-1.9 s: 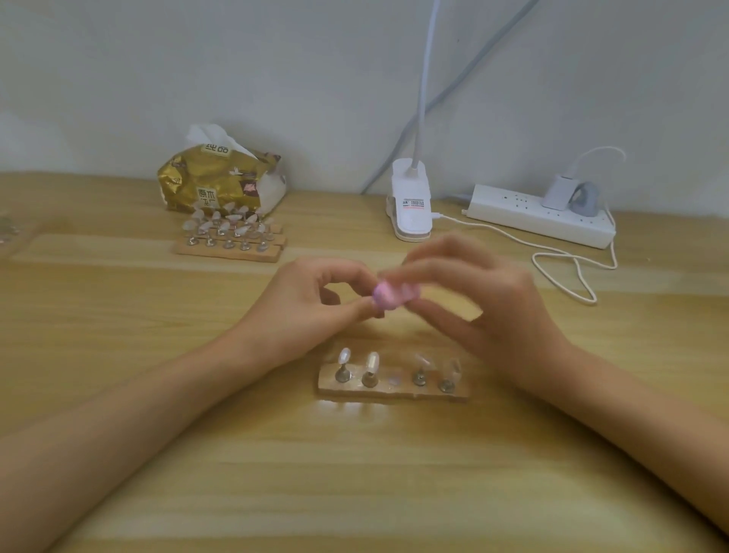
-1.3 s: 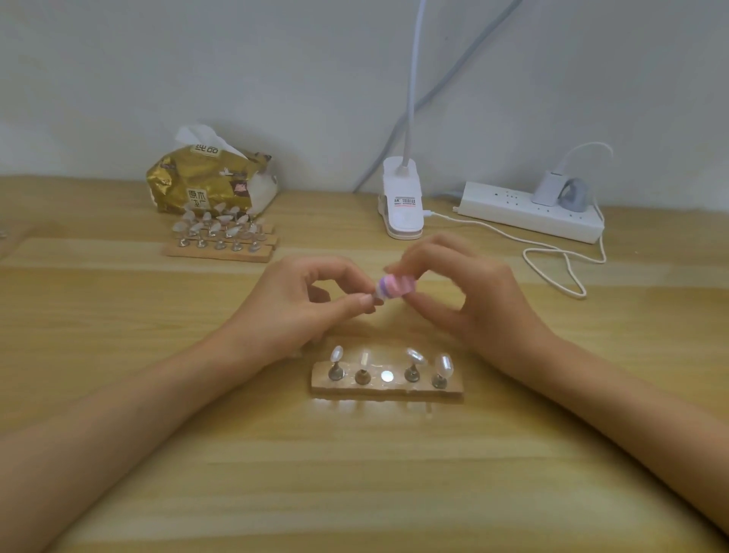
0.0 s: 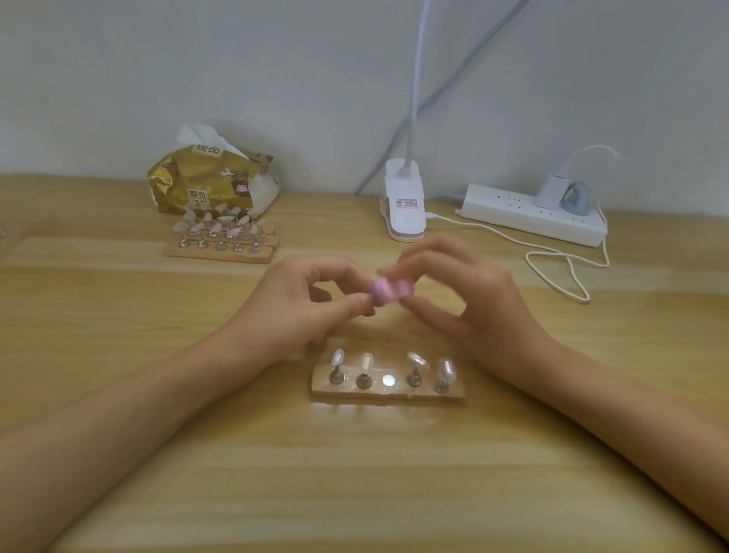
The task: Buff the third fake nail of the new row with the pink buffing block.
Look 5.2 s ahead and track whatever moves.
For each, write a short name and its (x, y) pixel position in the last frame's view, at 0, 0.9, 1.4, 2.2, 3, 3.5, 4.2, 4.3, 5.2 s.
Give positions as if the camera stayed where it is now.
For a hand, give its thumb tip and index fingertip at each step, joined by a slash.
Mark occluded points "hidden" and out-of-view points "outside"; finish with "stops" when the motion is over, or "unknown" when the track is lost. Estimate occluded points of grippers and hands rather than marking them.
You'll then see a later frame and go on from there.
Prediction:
pink and purple buffing block: (391, 291) (398, 295) (393, 299) (391, 306) (407, 286) (404, 286) (386, 304) (409, 283) (388, 300)
right hand: (402, 292)/(393, 281) (408, 295)/(396, 280) (405, 298)/(395, 284) (405, 302)/(392, 290) (414, 293)/(403, 279) (415, 294)/(402, 280) (398, 299)/(395, 289) (414, 288)/(415, 282) (396, 300)/(397, 294)

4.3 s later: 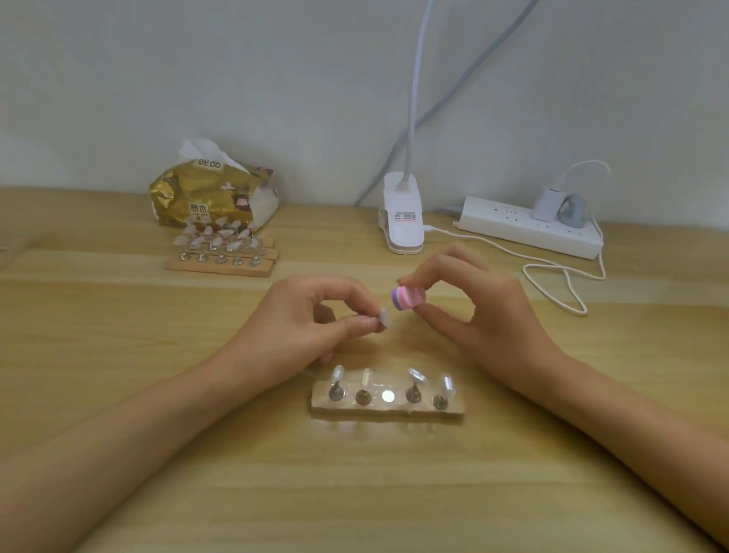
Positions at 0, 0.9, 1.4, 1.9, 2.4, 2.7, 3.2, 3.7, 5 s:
pink and purple buffing block: (408, 296) (387, 313) (388, 314) (391, 316) (389, 323) (403, 299) (410, 295) (403, 298) (400, 294)
fake nail on metal holder: (384, 319) hidden hidden hidden hidden (381, 316) (382, 318) (381, 313) (376, 301)
left hand: (377, 323)/(381, 325) (376, 321)/(382, 323) (382, 323)/(384, 323) (381, 320)/(383, 325) (377, 322)/(376, 326) (379, 325)/(377, 328) (377, 326)/(378, 330) (375, 319)/(383, 324) (373, 307)/(376, 312)
right hand: (413, 301)/(413, 296) (395, 314)/(396, 307) (398, 311)/(393, 300) (400, 311)/(390, 297) (402, 314)/(390, 301) (410, 307)/(399, 293) (417, 303)/(404, 286) (406, 305)/(408, 300) (401, 300)/(405, 294)

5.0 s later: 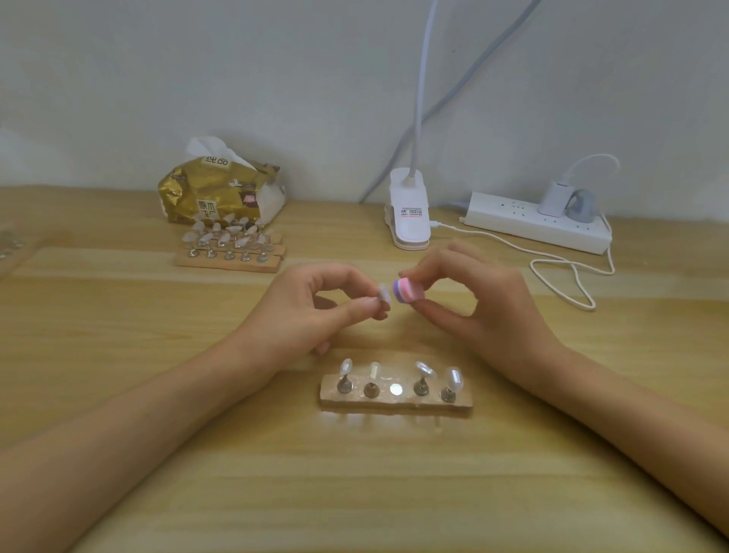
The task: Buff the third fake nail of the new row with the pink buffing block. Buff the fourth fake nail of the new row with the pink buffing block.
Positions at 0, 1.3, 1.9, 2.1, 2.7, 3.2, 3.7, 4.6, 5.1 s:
pink and purple buffing block: (408, 290) (404, 280) (403, 272) (408, 273) (390, 299) (395, 301) (426, 284) (417, 303) (411, 307)
fake nail on metal holder: (384, 296) (382, 289) (384, 292) (384, 293) hidden hidden (375, 303) (375, 371) (374, 376)
fake nail on metal holder: (423, 379) (423, 379) (423, 379) (423, 379) (423, 379) (423, 379) (423, 379) (423, 379) (405, 376)
left hand: (381, 302)/(384, 307) (378, 296)/(381, 301) (380, 298)/(380, 301) (379, 297)/(382, 302) (383, 303)/(380, 313) (394, 311)/(386, 318) (387, 313)/(378, 311) (375, 388)/(375, 384) (411, 389)/(409, 377)
right hand: (409, 295)/(413, 289) (404, 289)/(408, 282) (402, 286)/(403, 275) (405, 284)/(406, 277) (399, 296)/(394, 289) (403, 299)/(403, 296) (424, 285)/(422, 281) (423, 303)/(415, 303) (414, 309)/(407, 304)

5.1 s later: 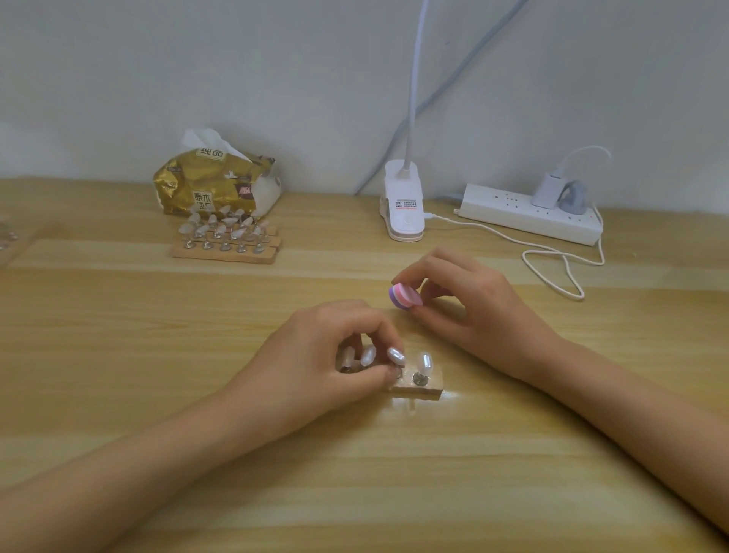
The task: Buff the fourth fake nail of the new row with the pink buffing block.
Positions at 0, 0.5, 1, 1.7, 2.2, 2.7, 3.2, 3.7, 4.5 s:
pink and purple buffing block: (404, 296) (407, 293) (398, 265) (403, 270) (401, 275) (405, 275) (411, 268) (406, 267) (397, 286)
fake nail on metal holder: (395, 360) (342, 237) (392, 283) (392, 284) (388, 282) (388, 285) (390, 286) (392, 290) (388, 298)
left hand: (403, 375)/(401, 363) (369, 255)/(369, 251) (394, 301)/(394, 296) (389, 291)/(392, 289) (385, 293)/(388, 291) (385, 294)/(388, 292) (385, 295)/(388, 293) stops
right hand: (407, 299)/(400, 293) (407, 291)/(401, 276) (398, 275)/(394, 262) (401, 275)/(400, 266) (403, 281)/(402, 267) (404, 282)/(405, 270) (408, 279)/(409, 267) (404, 279)/(407, 269) (403, 289)/(404, 281)

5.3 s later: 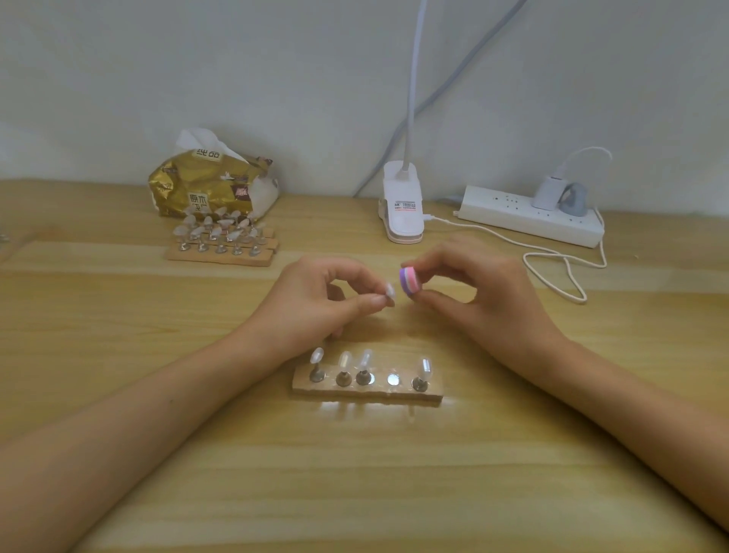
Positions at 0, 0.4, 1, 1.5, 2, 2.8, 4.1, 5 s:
pink and purple buffing block: (410, 280) (396, 289) (410, 271) (402, 280) (404, 276) (395, 291) (410, 277) (405, 289)

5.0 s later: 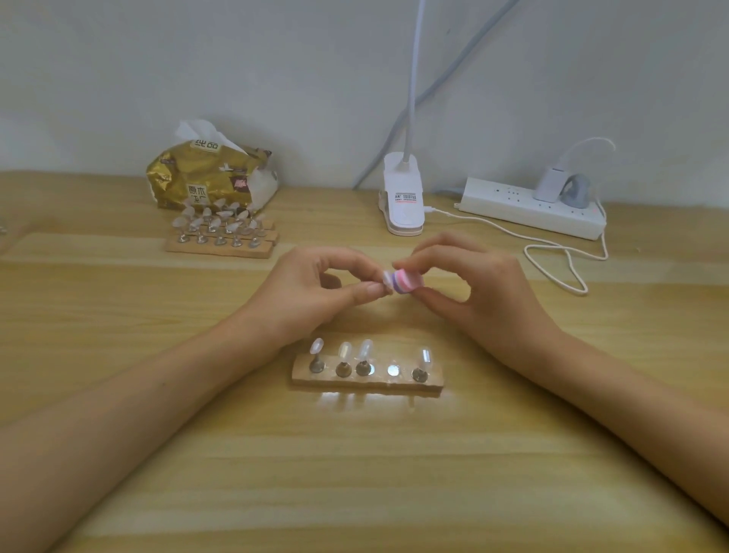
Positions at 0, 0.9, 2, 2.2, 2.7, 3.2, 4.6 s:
pink and purple buffing block: (406, 280) (394, 290) (404, 278) (401, 283) (404, 286) (403, 281) (407, 272)
fake nail on metal holder: (387, 283) hidden (388, 297) stops
left hand: (389, 289)/(392, 289) (393, 302)/(380, 296) (392, 310)/(378, 302) stops

